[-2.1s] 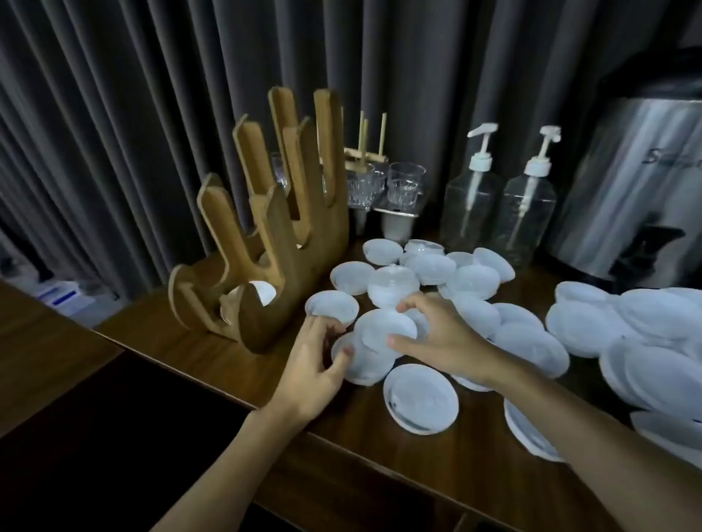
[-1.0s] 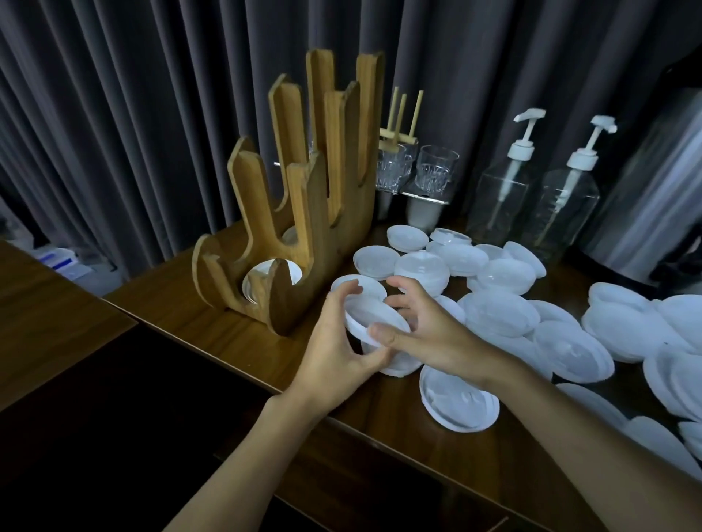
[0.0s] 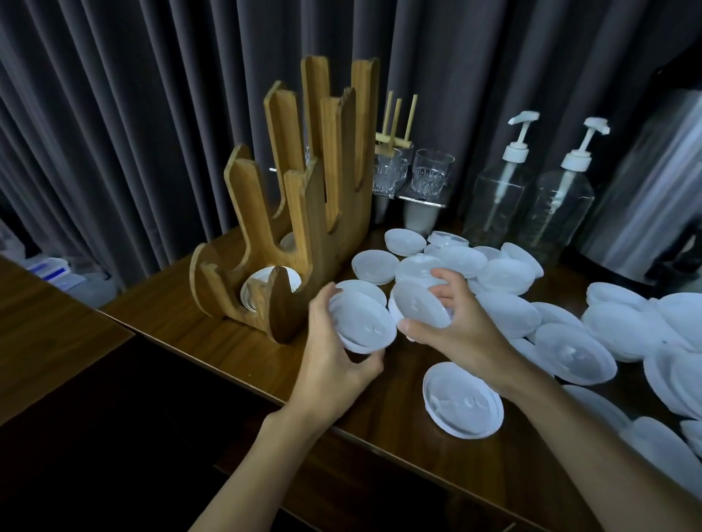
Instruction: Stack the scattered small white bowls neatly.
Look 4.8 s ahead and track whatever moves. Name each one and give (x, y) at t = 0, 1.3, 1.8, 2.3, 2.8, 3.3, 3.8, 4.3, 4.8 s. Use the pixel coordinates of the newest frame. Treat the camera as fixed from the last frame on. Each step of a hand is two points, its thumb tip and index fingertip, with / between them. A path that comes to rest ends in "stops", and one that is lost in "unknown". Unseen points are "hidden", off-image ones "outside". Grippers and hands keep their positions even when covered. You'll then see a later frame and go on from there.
small white bowl: (362, 321) (386, 342) (393, 347) (378, 341) (366, 337) hidden hidden hidden hidden
small white bowl: (420, 307) (393, 337) (400, 344) (384, 335) (372, 332) hidden hidden hidden hidden
small white bowl: (463, 400) (463, 400) (463, 400) (456, 396) (436, 332) (381, 338) (376, 336) (384, 340) (381, 338)
left hand: (388, 353)/(342, 283) (412, 367)/(397, 306) (431, 385)/(387, 289) (410, 372)/(369, 300) (404, 370)/(359, 295) (409, 377)/(374, 304) (406, 372)/(371, 302) (413, 381)/(375, 299) (404, 374)/(379, 302)
right hand: (397, 324)/(425, 267) (393, 361)/(383, 302) (379, 356)/(397, 293) (431, 419)/(435, 331) (420, 349)/(445, 283) (375, 354)/(387, 282) (374, 361)/(382, 289) (371, 341)/(375, 286) (378, 351)/(365, 292)

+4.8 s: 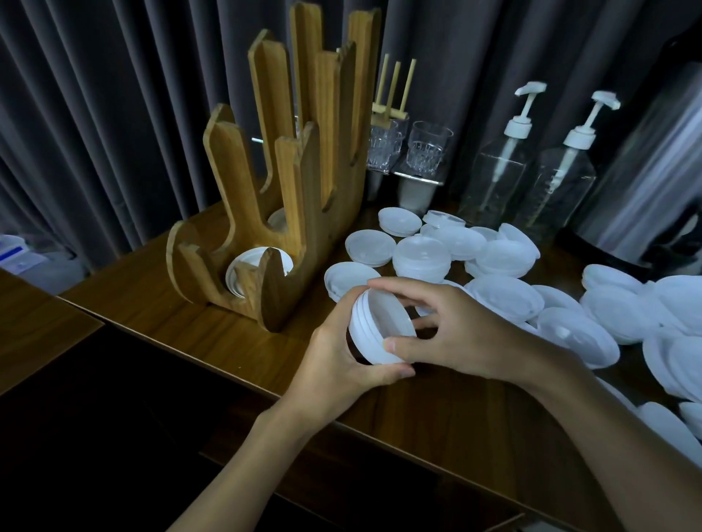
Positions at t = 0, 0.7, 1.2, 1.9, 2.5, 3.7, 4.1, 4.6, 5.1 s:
small white bowl: (384, 326) (373, 324) (333, 321) (342, 330) (335, 329) hidden hidden hidden hidden
small white bowl: (351, 280) (351, 280) (353, 280) (348, 284) (367, 297) (392, 330) (389, 338) (379, 334) (378, 337)
left hand: (410, 365)/(383, 288) (406, 358)/(360, 276) (370, 350)/(314, 286) (378, 357)/(323, 286) (372, 357)/(316, 292) (422, 374)/(381, 298) (419, 382)/(382, 301) (410, 375)/(375, 300) (410, 379)/(374, 296)
right hand: (383, 341)/(367, 277) (359, 332)/(370, 266) (342, 297)/(355, 252) (343, 306)/(347, 271) (374, 321)/(362, 279) (386, 365)/(384, 285) (384, 356)/(383, 290) (382, 341)/(373, 289) (373, 344)/(370, 290)

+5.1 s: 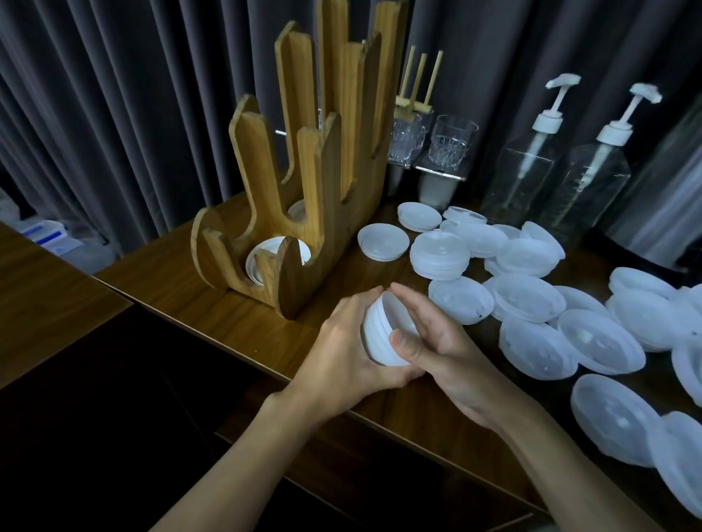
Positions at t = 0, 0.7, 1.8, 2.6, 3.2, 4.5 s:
small white bowl: (392, 328) (388, 328) (401, 298) (390, 284) (389, 286) hidden
small white bowl: (440, 253) (440, 253) (433, 251) (415, 257) (435, 279) (401, 289)
left hand: (422, 372)/(389, 288) (423, 369)/(396, 284) (431, 329)/(392, 261) (421, 305)/(378, 247) (425, 311)/(382, 247) (430, 322)/(393, 257)
right hand: (385, 334)/(386, 282) (379, 333)/(378, 283) (407, 261)/(434, 222) (409, 241)/(415, 204) (428, 288)/(456, 275) (407, 315)/(401, 281)

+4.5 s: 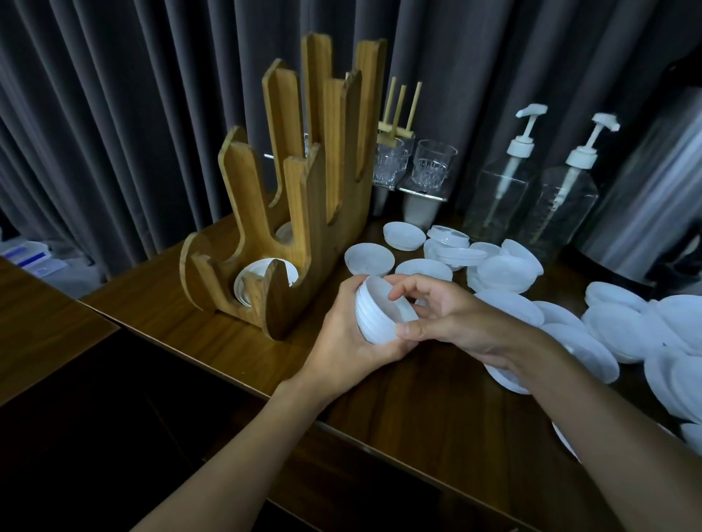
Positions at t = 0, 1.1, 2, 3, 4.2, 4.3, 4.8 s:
small white bowl: (385, 308) (378, 314) (376, 314) (380, 309) (372, 302) (372, 302) hidden
small white bowl: (423, 271) (423, 271) (423, 271) (423, 271) (419, 265) (423, 259) (378, 300)
left hand: (414, 340)/(377, 277) (414, 342)/(384, 274) (419, 344)/(382, 274) (414, 340)/(372, 272) (405, 326)/(359, 273) (405, 326)/(359, 273) (410, 335)/(367, 277)
right hand: (390, 334)/(385, 301) (371, 281)/(359, 259) (372, 308)/(370, 264) (398, 278)/(407, 253) (404, 289)/(421, 245) (406, 277)/(422, 236) (380, 319)/(378, 262)

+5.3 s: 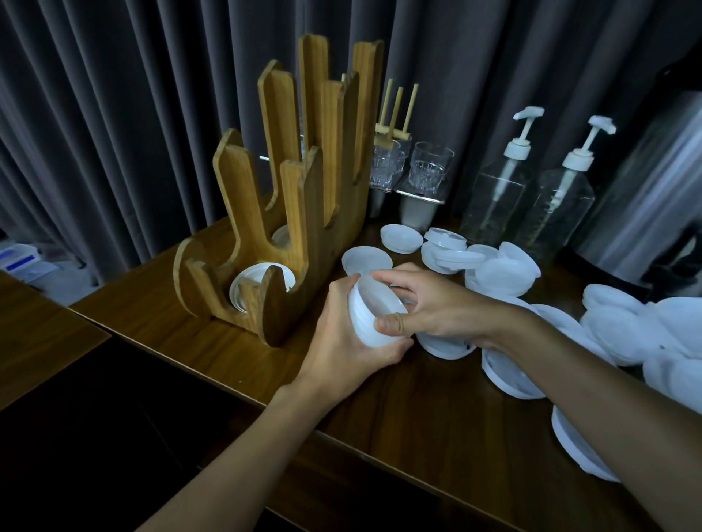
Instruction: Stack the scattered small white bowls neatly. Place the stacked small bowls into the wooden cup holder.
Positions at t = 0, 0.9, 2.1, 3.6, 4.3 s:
small white bowl: hidden (410, 291) (376, 304) (331, 230) (237, 215)
left hand: (409, 344)/(366, 278) (402, 332)/(356, 273) (409, 337)/(365, 274) (358, 259)/(315, 186) (272, 259)/(221, 178)
right hand: (371, 326)/(368, 273) (388, 305)/(402, 259) (381, 325)/(371, 267) (330, 303)/(332, 222) (291, 249)/(276, 221)

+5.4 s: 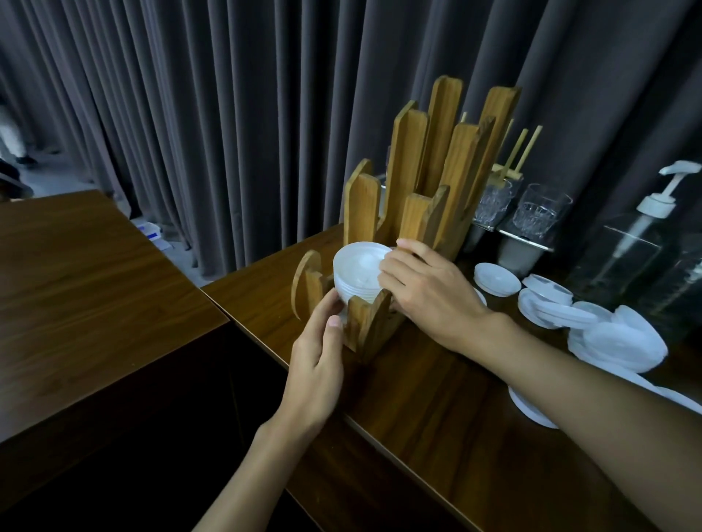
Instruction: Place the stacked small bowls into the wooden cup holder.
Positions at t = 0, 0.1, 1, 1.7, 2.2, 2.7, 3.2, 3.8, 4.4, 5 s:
small white bowl: (363, 269) (364, 269) (360, 285) (361, 285) (364, 281) (365, 287) stops
small white bowl: (478, 298) (478, 298) (478, 298) (478, 298) (478, 298) (478, 298) (478, 298) (480, 307) (508, 362) (496, 361)
small white bowl: (535, 404) (535, 404) (535, 404) (535, 404) (535, 404) (535, 404) (535, 404) (535, 404) (533, 393) (531, 382)
left hand: (336, 311)/(340, 281) (338, 312)/(344, 284) (341, 341)/(341, 296) (345, 341)/(337, 287) (350, 311)/(348, 255) (453, 345)/(444, 324) (456, 361)/(443, 324) (454, 344)/(441, 318) (512, 384)/(469, 313) (499, 387)/(461, 311)
right hand: (399, 282)/(392, 280) (397, 287)/(387, 285) (408, 319)/(372, 255) (399, 318)/(374, 270) (401, 326)/(380, 267) (464, 333)/(446, 294) (477, 341)/(463, 327) (487, 340)/(471, 331) (519, 386)/(492, 378) (524, 403)/(531, 339)

